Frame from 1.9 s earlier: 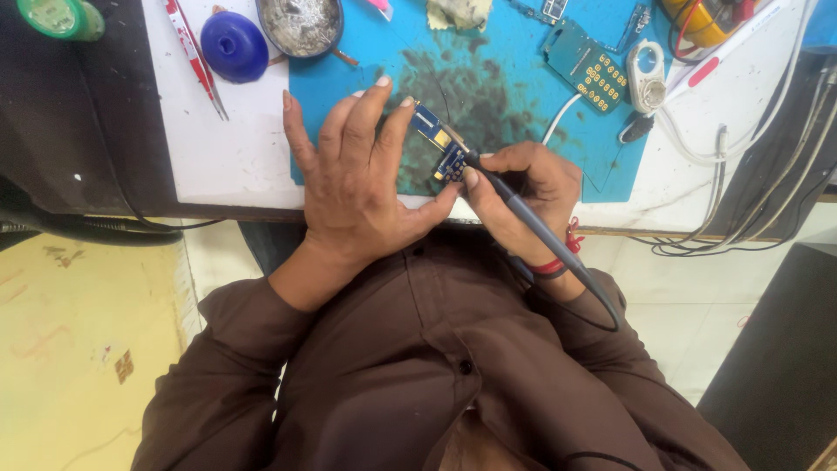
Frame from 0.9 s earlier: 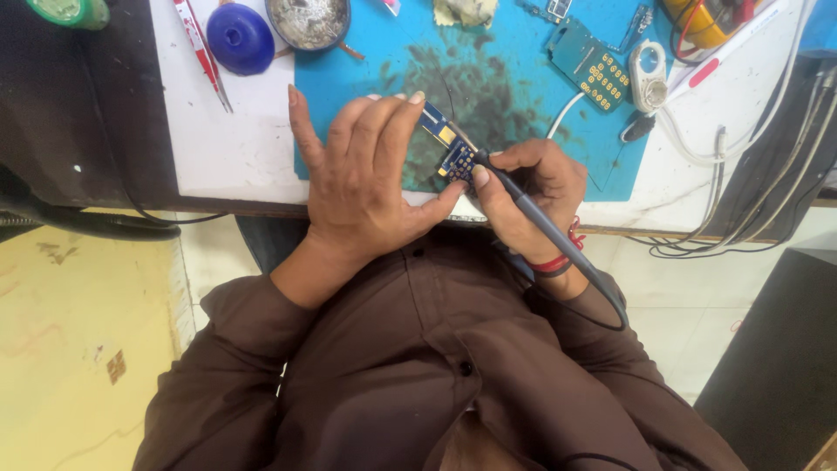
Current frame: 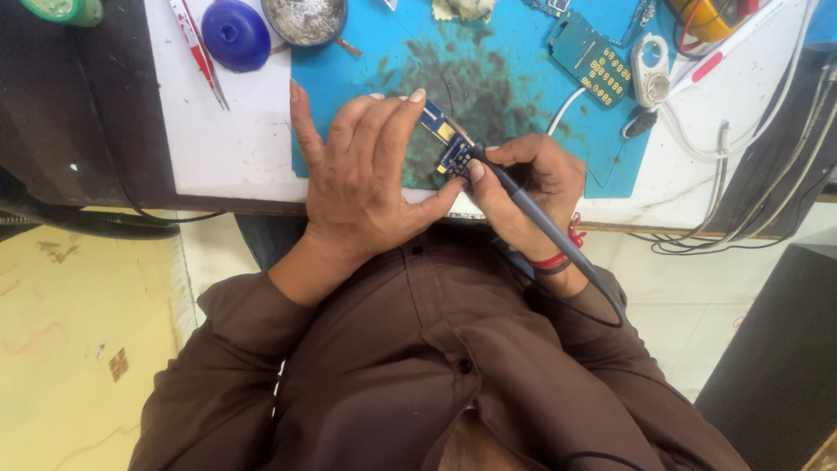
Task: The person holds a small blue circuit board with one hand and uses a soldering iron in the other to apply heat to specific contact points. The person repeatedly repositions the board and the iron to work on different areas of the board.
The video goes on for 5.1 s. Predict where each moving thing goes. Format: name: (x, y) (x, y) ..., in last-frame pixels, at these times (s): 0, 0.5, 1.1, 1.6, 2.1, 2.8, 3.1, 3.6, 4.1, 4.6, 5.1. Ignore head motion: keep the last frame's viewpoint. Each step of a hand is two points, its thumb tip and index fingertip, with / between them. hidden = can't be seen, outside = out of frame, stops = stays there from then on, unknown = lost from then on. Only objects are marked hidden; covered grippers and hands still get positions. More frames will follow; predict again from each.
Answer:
right hand: (479, 167)/(495, 159) (476, 167)/(493, 160) (479, 167)/(494, 157) (471, 169)/(490, 161) (470, 170)/(485, 161) (468, 170)/(482, 160) (466, 170)/(481, 158) (464, 170)/(480, 156) (461, 169)/(477, 154) stops

